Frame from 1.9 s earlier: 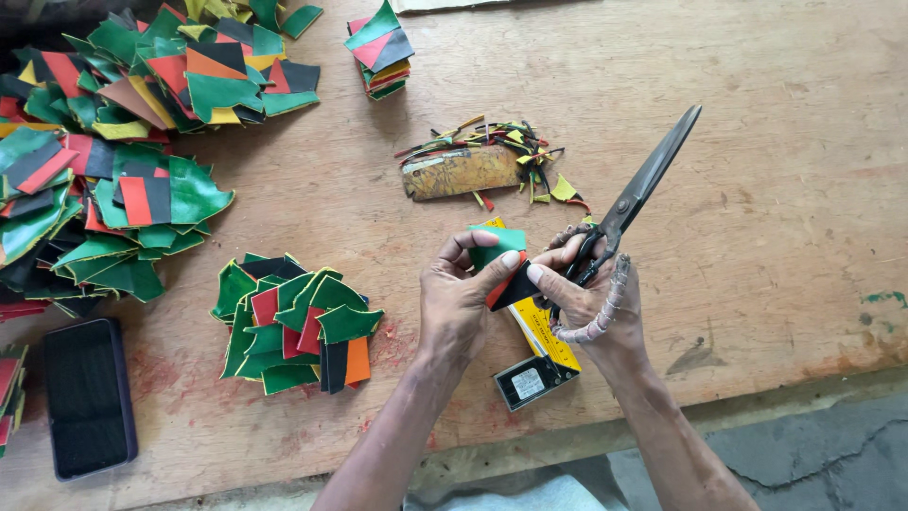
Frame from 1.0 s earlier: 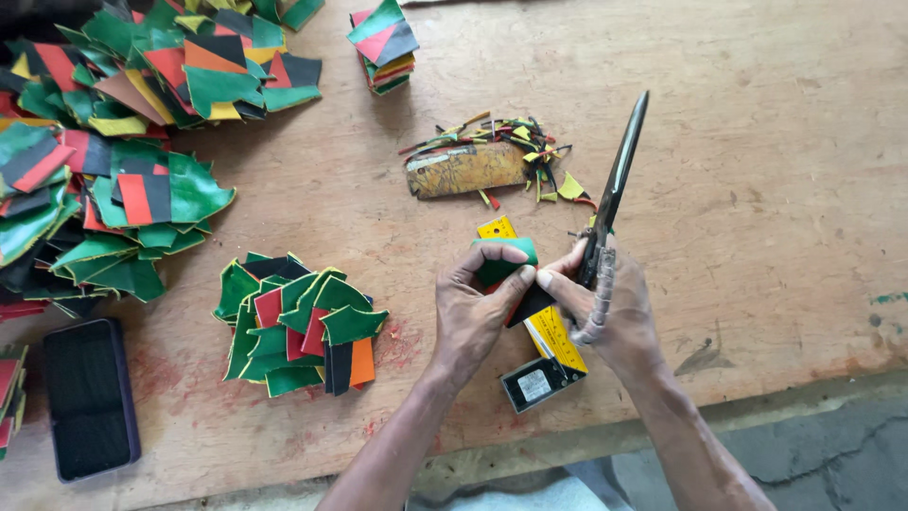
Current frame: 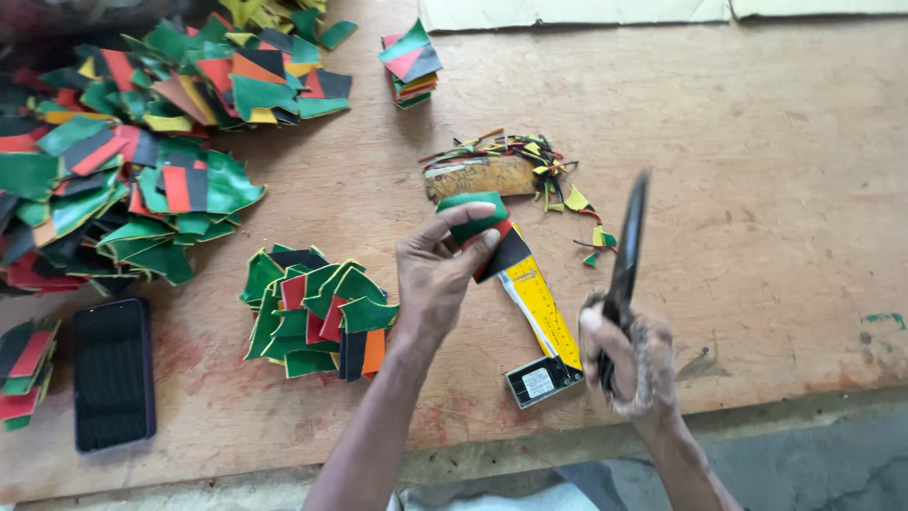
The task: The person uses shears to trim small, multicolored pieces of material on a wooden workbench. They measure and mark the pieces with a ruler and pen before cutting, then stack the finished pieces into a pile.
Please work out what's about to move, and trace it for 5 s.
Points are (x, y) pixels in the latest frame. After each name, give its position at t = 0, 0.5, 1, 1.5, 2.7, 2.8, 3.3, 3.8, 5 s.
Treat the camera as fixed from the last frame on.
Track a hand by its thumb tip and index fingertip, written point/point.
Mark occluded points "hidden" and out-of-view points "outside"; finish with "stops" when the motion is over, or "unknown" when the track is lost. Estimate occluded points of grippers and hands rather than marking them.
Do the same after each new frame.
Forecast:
large black shears with wrapped handles: (619, 305) (597, 313) (564, 292) (572, 305) (568, 358) (569, 369) (568, 381) (568, 373) (569, 361)
green, red and black patch with triangular panels: (485, 234) (479, 210) (477, 210) (518, 185) (515, 246) (517, 261) (518, 271) (522, 265) (527, 268)
left hand: (499, 234)/(491, 203) (496, 231)/(479, 168) (499, 231)/(487, 187) (545, 213)/(531, 157) (534, 266)/(524, 216) (536, 280)/(527, 230) (538, 292)/(529, 241) (541, 286)/(533, 233) (545, 287)/(540, 239)
right hand: (581, 318)/(593, 334) (572, 337)/(593, 349) (542, 316)/(556, 330) (558, 329)/(557, 333) (552, 374)/(559, 394) (553, 388)/(561, 410) (554, 408)/(557, 422) (555, 398)/(554, 411) (552, 386)/(553, 398)

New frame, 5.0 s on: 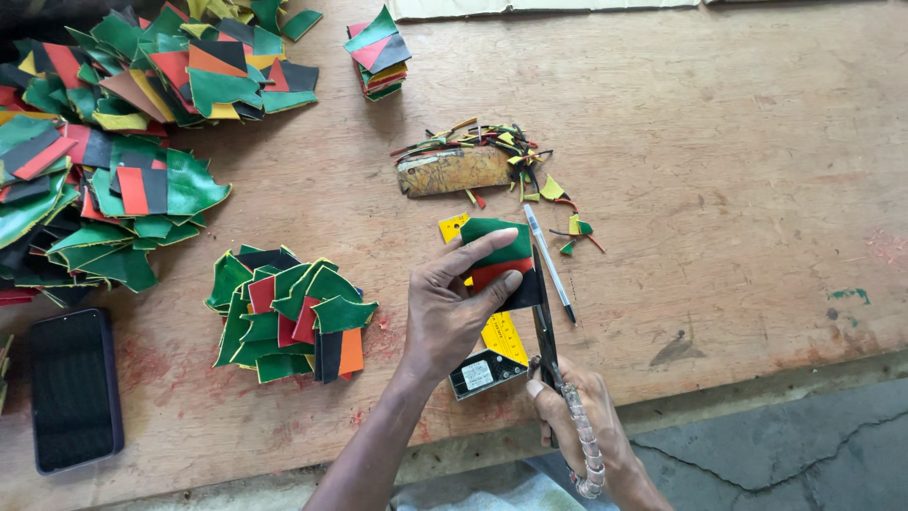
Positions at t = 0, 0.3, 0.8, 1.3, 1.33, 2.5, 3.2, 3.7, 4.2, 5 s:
large black shears with wrapped handles: (548, 355) (549, 354) (548, 360) (549, 347) (550, 347) (559, 339) (574, 329) (559, 344) (555, 348) (552, 338)
green, red and black patch with triangular panels: (501, 263) (502, 263) (504, 267) (511, 279) (511, 279) (528, 289) (502, 279) (492, 245) (508, 231) (504, 222)
left hand: (520, 281)/(514, 232) (522, 283)/(515, 234) (524, 284)/(516, 236) (512, 270)/(517, 244) (513, 270)/(518, 244) (532, 280)/(531, 251) (505, 271)/(492, 230) (489, 261)/(453, 230) (518, 262)/(503, 214) (518, 252)/(502, 205)
right hand: (532, 381)/(533, 392) (539, 402)/(534, 390) (534, 384)/(533, 399) (527, 371)/(534, 387) (528, 371)/(533, 386) (538, 361)/(536, 372) (547, 352)/(546, 366) (542, 381)/(542, 388) (540, 384)/(539, 389) (530, 363)/(535, 370)

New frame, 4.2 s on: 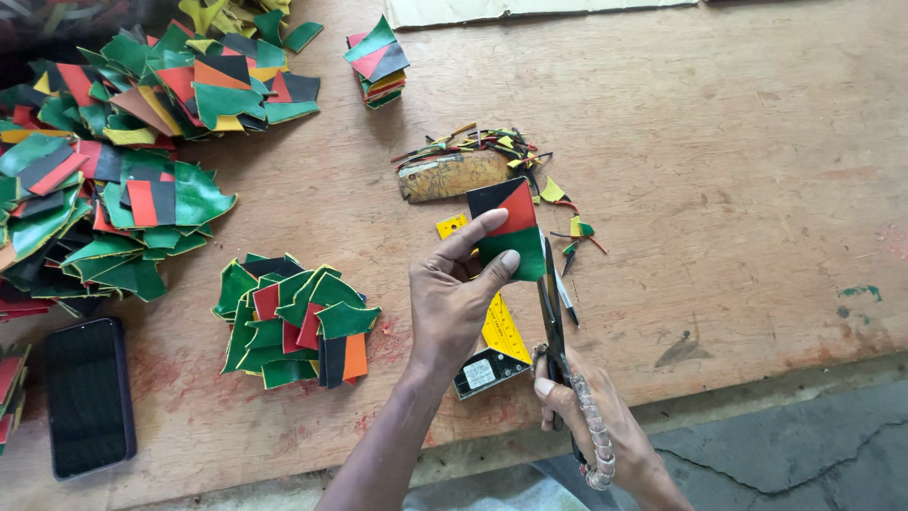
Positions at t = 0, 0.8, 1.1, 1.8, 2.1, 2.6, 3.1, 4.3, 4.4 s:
large black shears with wrapped handles: (556, 346) (554, 337) (554, 335) (553, 339) (553, 339) (548, 345) (546, 338) (550, 333) (551, 326)
green, red and black patch with triangular panels: (506, 230) (502, 222) (502, 222) (503, 224) (503, 224) (497, 230) (497, 239) (507, 249) (509, 251)
left hand: (516, 261)/(501, 213) (516, 251)/(500, 205) (514, 251)/(499, 207) (514, 253)/(501, 207) (515, 253)/(501, 208) (515, 255)/(502, 208) (515, 260)/(504, 214) (523, 262)/(515, 214) (528, 262)/(520, 215)
right hand: (541, 382)/(540, 388) (531, 362)/(536, 369) (534, 359)/(536, 370) (537, 364)/(536, 360) (538, 363)/(538, 355) (534, 376)/(534, 387) (527, 363)/(531, 371) (529, 359)/(532, 369) (530, 350)/(533, 362)

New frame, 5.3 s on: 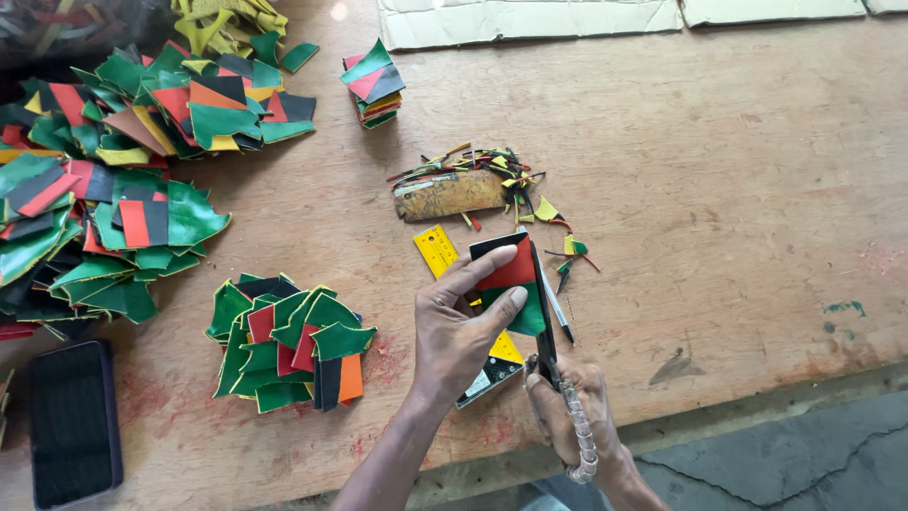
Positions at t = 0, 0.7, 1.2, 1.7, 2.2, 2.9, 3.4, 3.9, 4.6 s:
large black shears with wrapped handles: (548, 355) (556, 350) (582, 358) (535, 294) (509, 285) (509, 285) (509, 285) (509, 285) (542, 281)
green, red and black patch with triangular panels: (508, 284) (522, 290) (537, 295) (472, 283) (423, 152) (373, 77) (361, 177) (373, 197) (373, 197)
stack of trimmed multicolored patches: (373, 87) (373, 87) (373, 87) (373, 87) (373, 87) (381, 98) (363, 186) (371, 203) (371, 203)
worn yellow-brown sharpening block: (450, 194) (450, 194) (450, 194) (450, 194) (450, 194) (450, 194) (469, 195) (519, 212) (519, 212)
bunch of thin multicolored trimmings: (502, 165) (502, 165) (502, 165) (502, 165) (502, 165) (502, 165) (510, 179) (551, 183) (551, 183)
left hand: (527, 295)/(516, 249) (541, 308)/(531, 256) (549, 320)/(545, 267) (480, 301)/(480, 259) (429, 178)/(409, 114) (385, 95)/(365, 59) (365, 187)/(354, 133) (392, 275)/(392, 141) (369, 302)/(352, 246)
right hand: (530, 375)/(533, 396) (532, 364)/(535, 377) (552, 371)/(558, 396) (532, 333)/(553, 324) (485, 208)/(492, 177) (385, 73)/(387, 71) (395, 176)/(384, 157) (428, 246)/(430, 186) (462, 307)/(460, 268)

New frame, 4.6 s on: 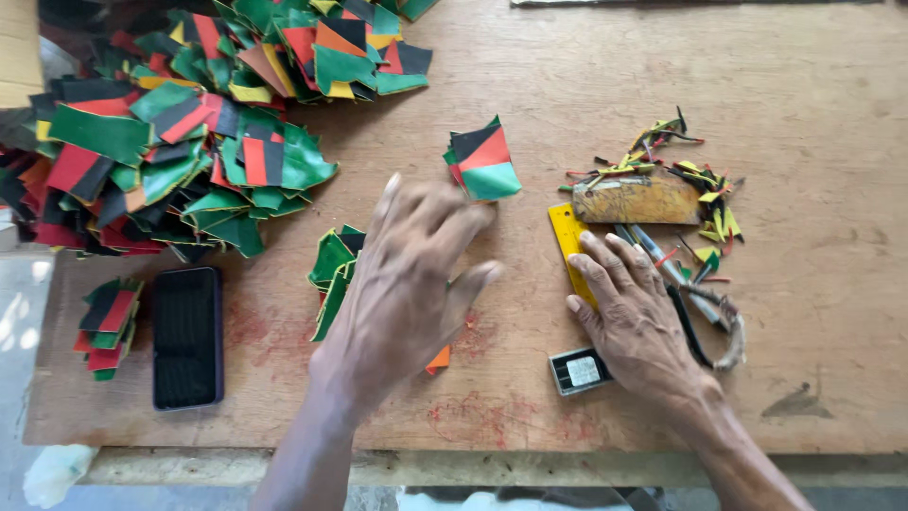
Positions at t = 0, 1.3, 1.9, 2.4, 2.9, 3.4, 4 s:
large black shears with wrapped handles: (667, 284) (742, 268) stops
green, orange and black patch with jagged edges: (438, 356) (541, 299) (561, 284) stops
yellow try square ruler with black handle: (579, 277) (614, 300) (594, 307) (566, 309) (562, 308) (573, 312) (573, 312)
clear white ballpoint pen: (678, 275) (678, 275) (678, 275) (678, 275) (678, 275) (678, 275) (794, 234)
left hand: (485, 285)/(477, 224) (536, 342)/(518, 251) (550, 344)/(530, 249) (553, 324)/(555, 276) (550, 321)/(554, 278) (555, 328)/(569, 290) (563, 334)/(561, 283)
right hand: (574, 300)/(579, 257) (628, 413)/(612, 362) (594, 419)/(585, 373) (565, 429)/(557, 373) (559, 428)/(556, 377) (695, 322)/(741, 282) (756, 260)/(770, 259)

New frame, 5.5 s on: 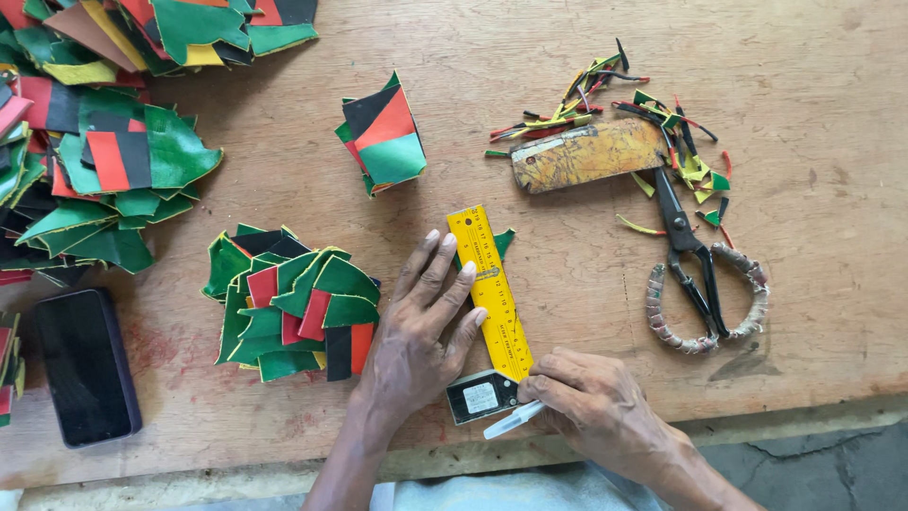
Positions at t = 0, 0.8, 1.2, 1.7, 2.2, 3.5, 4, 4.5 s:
green, orange and black patch with jagged edges: (491, 258) (491, 258) (491, 258) (491, 258) (491, 258) (491, 258) (499, 274) (496, 292)
yellow try square ruler with black handle: (491, 294) (491, 294) (491, 294) (491, 294) (491, 294) (524, 317) (636, 301) (546, 311)
clear white ballpoint pen: (528, 412) (526, 410) (546, 411) (603, 261) (576, 255) (543, 320) (669, 314) (578, 314)
left hand: (478, 314)/(472, 266) (478, 316)/(472, 268) (480, 318)/(474, 270) (485, 320)/(489, 268) (485, 320)/(487, 268) (442, 307)/(448, 270) (494, 312)/(460, 245) (486, 338)/(464, 311)
right hand: (542, 421)/(530, 394) (539, 415)/(527, 395) (552, 413)/(537, 389) (544, 255)/(543, 243) (518, 252)/(520, 242) (510, 356)/(558, 342) (635, 340)/(628, 332) (561, 346)/(550, 345)

